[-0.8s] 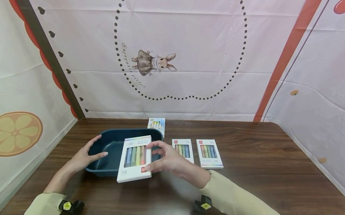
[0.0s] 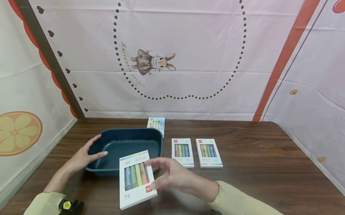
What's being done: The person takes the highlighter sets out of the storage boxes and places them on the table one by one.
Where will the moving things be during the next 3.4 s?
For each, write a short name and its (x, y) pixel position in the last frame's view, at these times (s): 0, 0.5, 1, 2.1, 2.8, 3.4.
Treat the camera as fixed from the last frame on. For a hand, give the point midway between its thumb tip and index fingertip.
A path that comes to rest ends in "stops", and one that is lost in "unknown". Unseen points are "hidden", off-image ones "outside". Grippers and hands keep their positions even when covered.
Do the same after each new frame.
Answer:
white box of pastel highlighters: (137, 179) (142, 188) (143, 197) (145, 206) (143, 206) hidden
right hand: (145, 177) (152, 189) (154, 199) (156, 207) (152, 207) unknown

